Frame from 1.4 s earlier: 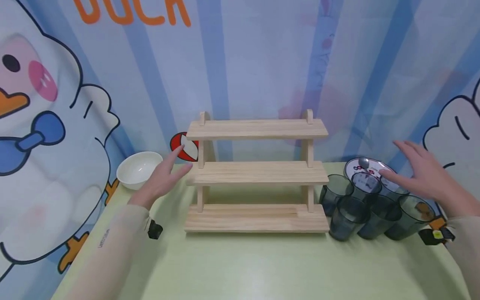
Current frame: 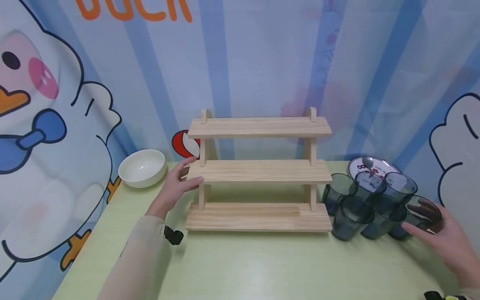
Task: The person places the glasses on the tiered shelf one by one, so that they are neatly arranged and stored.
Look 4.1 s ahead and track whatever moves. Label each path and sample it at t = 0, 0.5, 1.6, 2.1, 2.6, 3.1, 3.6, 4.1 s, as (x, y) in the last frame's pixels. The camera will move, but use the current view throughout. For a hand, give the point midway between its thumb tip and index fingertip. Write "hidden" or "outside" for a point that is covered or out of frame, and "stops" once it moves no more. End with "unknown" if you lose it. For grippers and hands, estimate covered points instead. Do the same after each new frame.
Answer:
dark blue translucent glass: (415, 217) (416, 218) (443, 192) (386, 154) (322, 132) (275, 116) (250, 103) (242, 106)
right hand: (395, 203) (396, 203) (433, 176) (372, 144) (313, 123) (269, 109) (246, 95) (239, 97)

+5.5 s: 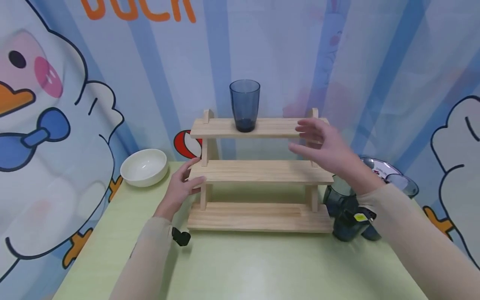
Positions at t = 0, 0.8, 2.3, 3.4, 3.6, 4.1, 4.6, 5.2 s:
dark blue translucent glass: hidden (385, 218) (385, 218) (386, 220) (389, 223) (414, 223) (411, 198) (359, 149)
right hand: (289, 135) (364, 169) (379, 202) (368, 207) (373, 210) (394, 208) (392, 184) (346, 141)

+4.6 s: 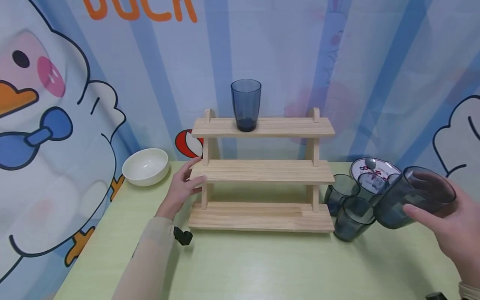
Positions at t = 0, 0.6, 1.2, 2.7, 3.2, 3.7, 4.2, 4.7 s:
dark blue translucent glass: (413, 197) (361, 148) (313, 116) (285, 104) stops
right hand: (394, 184) (347, 141) (304, 110) (279, 97) (280, 98) (298, 106) (323, 132) (339, 170)

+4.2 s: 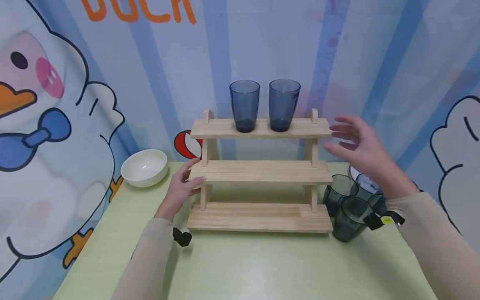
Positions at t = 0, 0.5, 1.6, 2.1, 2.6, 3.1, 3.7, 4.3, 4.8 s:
dark blue translucent glass: (351, 219) (351, 219) (351, 219) (353, 218) (352, 219) (352, 219) (354, 222) (360, 214) (331, 194)
right hand: (322, 132) (338, 170) (349, 200) (344, 205) (340, 208) (340, 208) (342, 209) (348, 201) (320, 181)

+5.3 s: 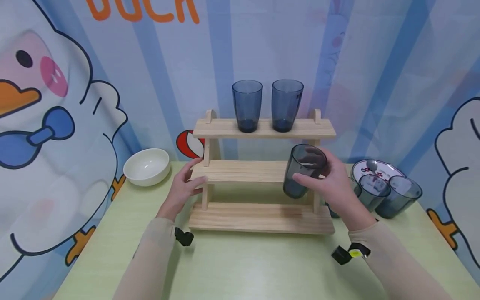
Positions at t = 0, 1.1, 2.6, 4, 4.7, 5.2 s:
dark blue translucent glass: (304, 171) (258, 153) (248, 153) stops
right hand: (294, 159) (251, 143) (243, 144) (287, 166) (353, 178) (386, 181)

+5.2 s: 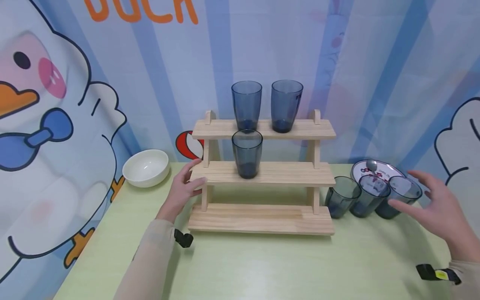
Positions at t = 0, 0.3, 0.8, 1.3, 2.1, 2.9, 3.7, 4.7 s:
dark blue translucent glass: (398, 197) (398, 197) (398, 197) (399, 197) (406, 202) (430, 189) (381, 168) (311, 156)
right hand: (386, 181) (387, 184) (390, 182) (384, 185) (392, 187) (416, 178) (367, 158) (302, 145)

